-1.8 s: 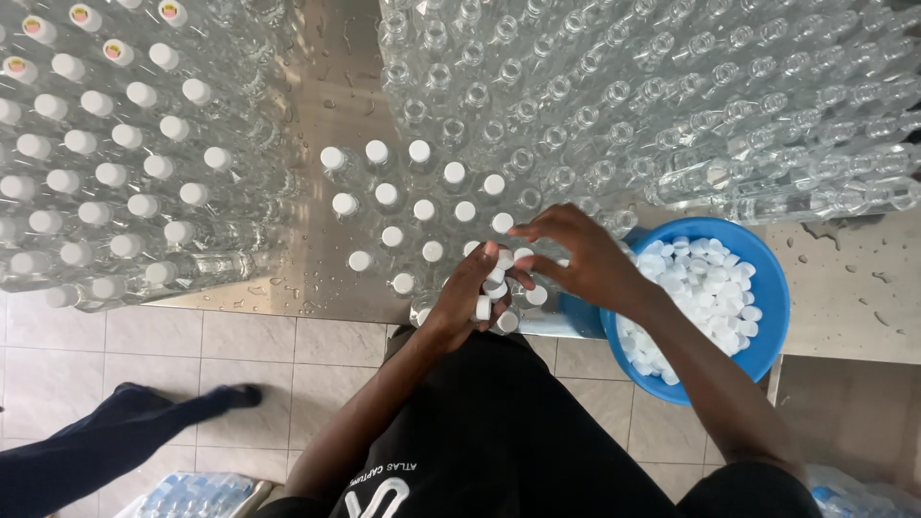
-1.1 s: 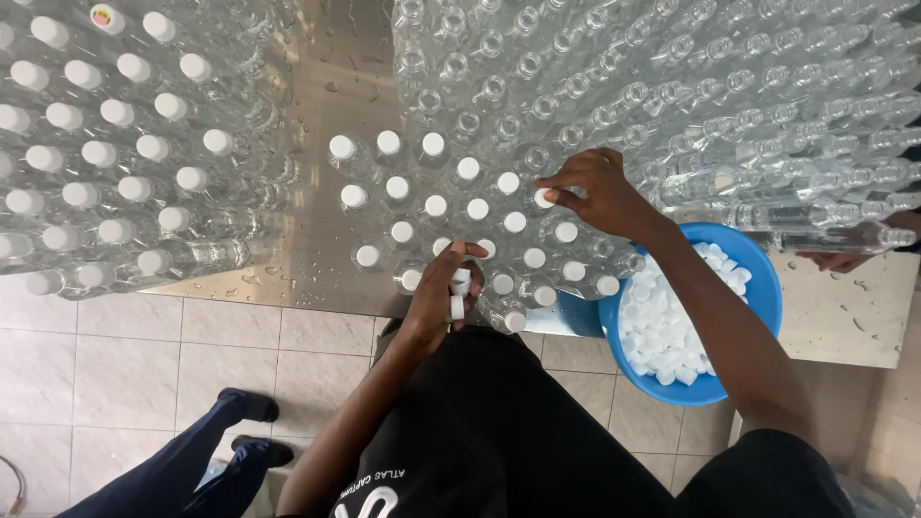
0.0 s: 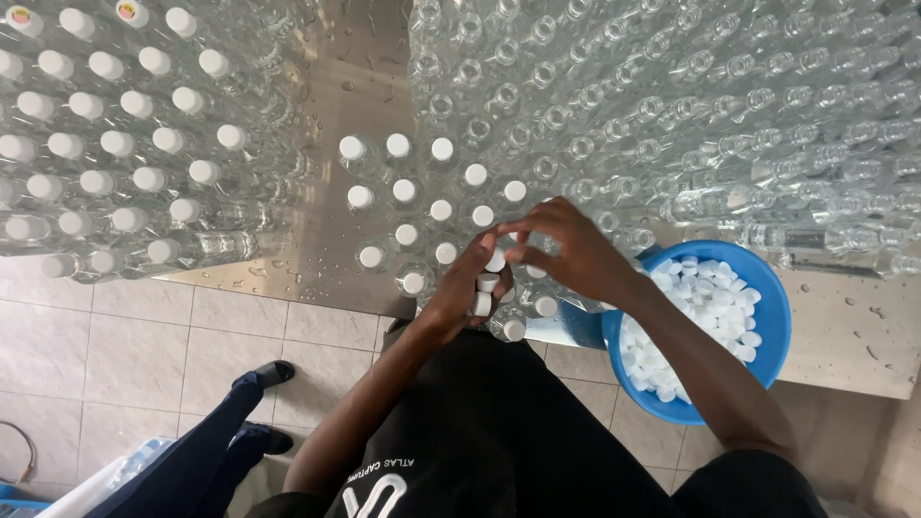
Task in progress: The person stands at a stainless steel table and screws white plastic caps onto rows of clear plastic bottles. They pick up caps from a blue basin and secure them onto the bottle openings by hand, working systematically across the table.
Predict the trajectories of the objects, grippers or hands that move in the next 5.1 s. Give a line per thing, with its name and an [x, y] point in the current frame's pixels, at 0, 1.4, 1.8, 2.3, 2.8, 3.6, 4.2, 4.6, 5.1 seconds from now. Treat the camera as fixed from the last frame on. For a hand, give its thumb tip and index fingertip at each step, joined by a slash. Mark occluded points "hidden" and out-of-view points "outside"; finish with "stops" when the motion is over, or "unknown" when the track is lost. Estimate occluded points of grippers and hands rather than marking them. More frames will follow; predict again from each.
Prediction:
handful of white caps: [486, 285] [448, 268] [455, 258] [440, 255] [413, 263] [423, 258] hidden hidden hidden
white plastic cap: [495, 259] [547, 160] stops
white plastic cap: hidden hidden hidden [466, 244] [522, 134] [515, 131] hidden hidden hidden
white plastic cap: hidden hidden hidden hidden hidden hidden [388, 279] [343, 246] [391, 135]
left hand: [488, 238]/[513, 231] [454, 245]/[469, 223] [473, 233]/[465, 235] [443, 222]/[443, 230] [420, 231]/[417, 235] [414, 221]/[454, 219] [378, 221]/[414, 222] [357, 238]/[355, 210] [413, 136]/[417, 97]
right hand: [508, 258]/[505, 231] [539, 168]/[538, 150] [472, 268]/[468, 228] [473, 252]/[466, 228] [514, 143]/[520, 123] [502, 157]/[500, 126] [473, 147]/[473, 117] [473, 124]/[474, 121] [470, 119]/[466, 115]

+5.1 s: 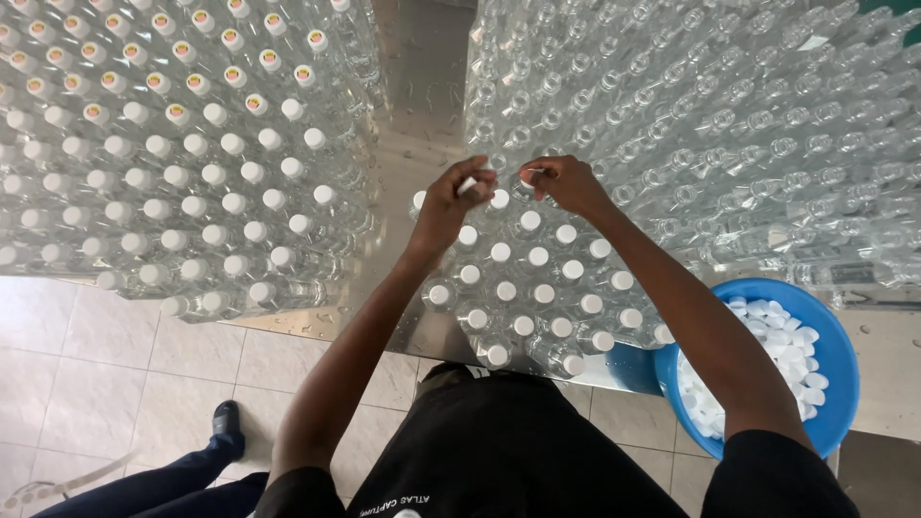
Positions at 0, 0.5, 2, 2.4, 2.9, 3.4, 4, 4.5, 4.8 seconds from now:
handful of white caps: hidden hidden [736, 371] [748, 355] [779, 358] [762, 370] [743, 383] [629, 341] [584, 326]
white plastic cap: [466, 186] [497, 157] stops
white plastic cap: hidden hidden hidden hidden hidden [888, 387] [826, 419] [706, 313] [697, 308]
left hand: [480, 189]/[484, 157] [514, 170]/[510, 145] [691, 385]/[731, 340] [785, 365]/[732, 338] [796, 343]/[766, 348] [789, 343]/[786, 352] [770, 352]/[770, 359] [630, 302]/[643, 301] [570, 287]/[587, 286]
right hand: [524, 175]/[519, 173] [630, 259]/[632, 238] [720, 384]/[788, 365] [712, 359]/[753, 339] [825, 361]/[835, 345] [895, 390]/[904, 370] [817, 418]/[841, 411] [694, 320]/[704, 299] [689, 312]/[686, 298]

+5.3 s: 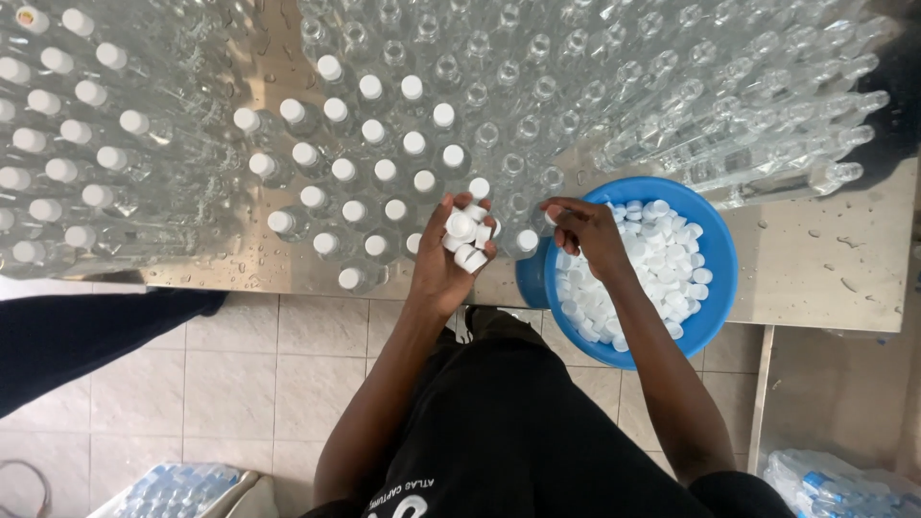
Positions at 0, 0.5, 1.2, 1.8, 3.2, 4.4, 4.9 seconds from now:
handful of white caps: [466, 237] [469, 238] [441, 216] [438, 219] [448, 238] [485, 274] [512, 300]
white plastic cap: hidden [479, 259] [574, 179] [556, 171] hidden hidden hidden
left hand: [447, 195]/[469, 196] [447, 200]/[466, 199] [415, 187]/[431, 182] [413, 192]/[428, 186] [428, 207]/[445, 197] [488, 240]/[511, 241] [519, 259]/[549, 273]
right hand: [552, 207]/[544, 202] [488, 261]/[523, 213] [559, 188]/[570, 164] [546, 169]/[539, 167] [518, 209]/[519, 188] [509, 210]/[507, 197] [519, 219]/[504, 200]

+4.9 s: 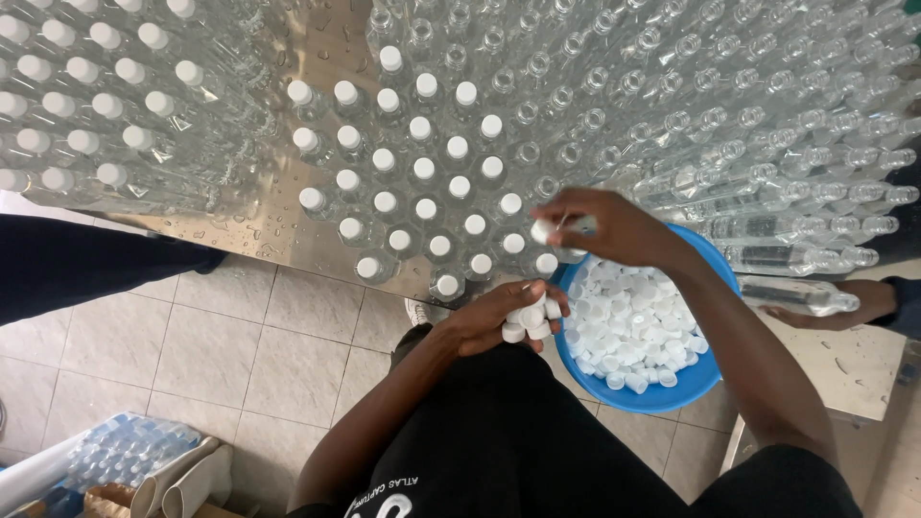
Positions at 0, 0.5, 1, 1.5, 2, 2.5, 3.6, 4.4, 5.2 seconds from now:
handful of white caps: [528, 318] [509, 301] [483, 279] [461, 254] [482, 269] [435, 240] [463, 299] [439, 260] [449, 246]
white plastic cap: [544, 229] [552, 186] stops
white plastic cap: hidden hidden hidden [489, 231] [578, 188] [659, 230] [494, 280] [533, 150] [531, 150]
left hand: [544, 279]/[569, 299] [513, 261]/[542, 277] [485, 235]/[520, 255] [462, 200]/[507, 218] [490, 224]/[516, 245] [443, 207]/[455, 216] [494, 261]/[515, 280] [448, 221]/[477, 229] [453, 203]/[485, 220]
right hand: [551, 241]/[539, 220] [547, 186]/[545, 175] [539, 185]/[538, 178] [498, 248]/[497, 219] [575, 203]/[584, 178] [651, 240]/[660, 221] [488, 291]/[501, 261] [518, 158]/[529, 140] [524, 149]/[523, 147]

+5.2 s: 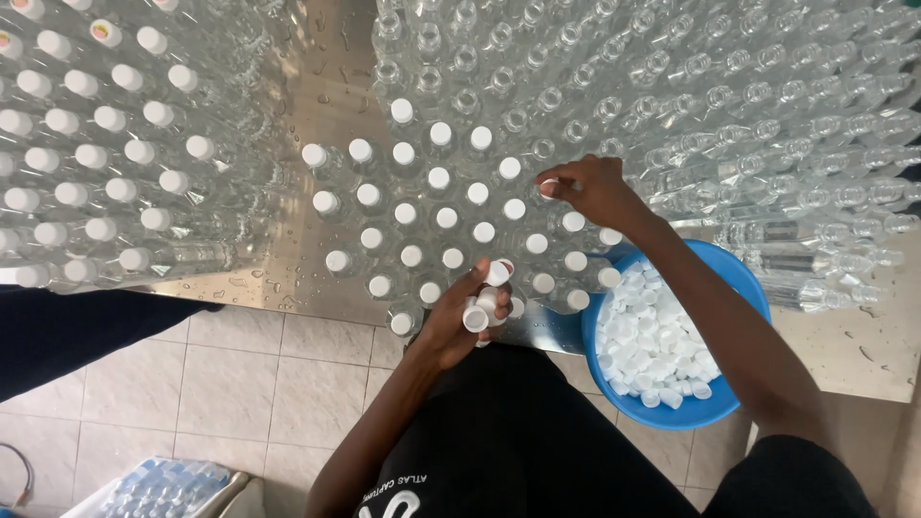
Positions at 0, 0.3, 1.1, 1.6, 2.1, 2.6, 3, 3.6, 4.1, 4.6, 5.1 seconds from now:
handful of white caps: [484, 302] [491, 311] [462, 319] [473, 315] [493, 322] [480, 310] [487, 309] [511, 288] [524, 291] [512, 292] [503, 293]
white plastic cap: hidden [508, 274] [545, 149] stops
white plastic cap: hidden hidden hidden hidden [508, 279] [591, 182] stops
white plastic cap: hidden hidden hidden hidden hidden hidden hidden hidden [550, 304] [630, 184] [624, 188]
left hand: [485, 261]/[515, 270] [499, 261]/[526, 270] [477, 291]/[486, 279] [476, 268]/[511, 266] [496, 261]/[538, 291] [484, 266]/[513, 270] [489, 267]/[514, 272] [515, 256]/[531, 253] [532, 261]/[549, 267] [514, 255]/[526, 270] [501, 257]/[515, 270]
right hand: [543, 188]/[539, 184] [512, 284]/[508, 254] [541, 146]/[536, 143] [541, 145]/[536, 139] [498, 304]/[499, 274] [585, 183]/[588, 173] [582, 176]/[580, 171] [536, 295]/[538, 267] [558, 322]/[555, 285] [631, 193]/[641, 174] [627, 179]/[624, 175]

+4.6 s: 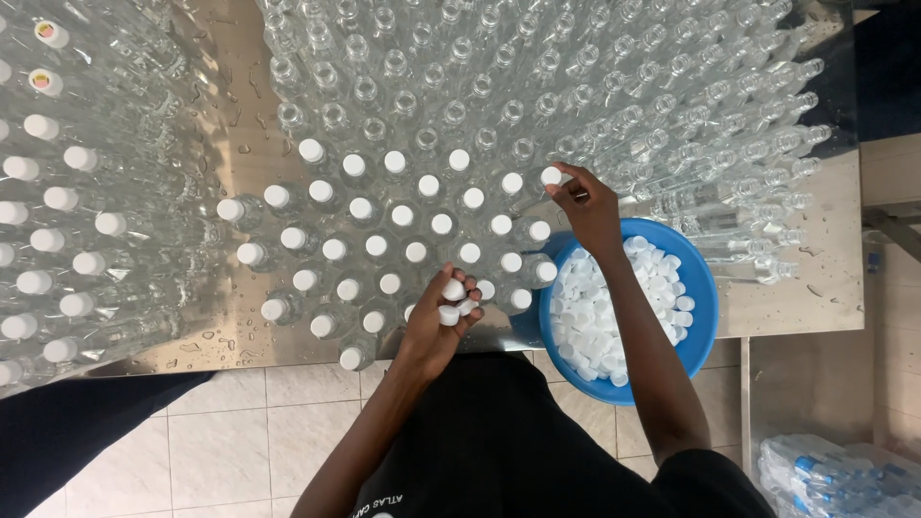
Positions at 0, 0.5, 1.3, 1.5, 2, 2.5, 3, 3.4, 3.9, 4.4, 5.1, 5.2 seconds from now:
handful of white caps: [453, 302] [444, 305] [452, 331] [438, 324] [423, 318] [439, 307] [450, 321] [414, 322] [414, 323] [439, 287] [472, 292] [467, 294]
white plastic cap: hidden hidden [469, 299] [514, 186] [527, 142] stops
white plastic cap: hidden hidden hidden hidden hidden hidden [450, 275] [494, 138] stops
left hand: [448, 266]/[463, 279] [435, 270]/[452, 280] [444, 273]/[484, 276] [439, 285]/[463, 273] [418, 288]/[435, 281] [435, 277]/[457, 259] [431, 261]/[478, 261] [406, 290]/[426, 282] [407, 290]/[421, 286] [430, 266]/[444, 246] [459, 265]/[479, 247] [453, 268]/[473, 251]
right hand: [553, 184]/[559, 164] [547, 171]/[546, 168] [463, 312]/[460, 280] [513, 208]/[509, 172] [522, 142]/[520, 138] [520, 146]/[513, 142] [451, 287]/[446, 259] [485, 153]/[484, 130] [483, 137]/[486, 130] [478, 168]/[476, 141] [569, 178]/[572, 146] [577, 161]/[576, 134]

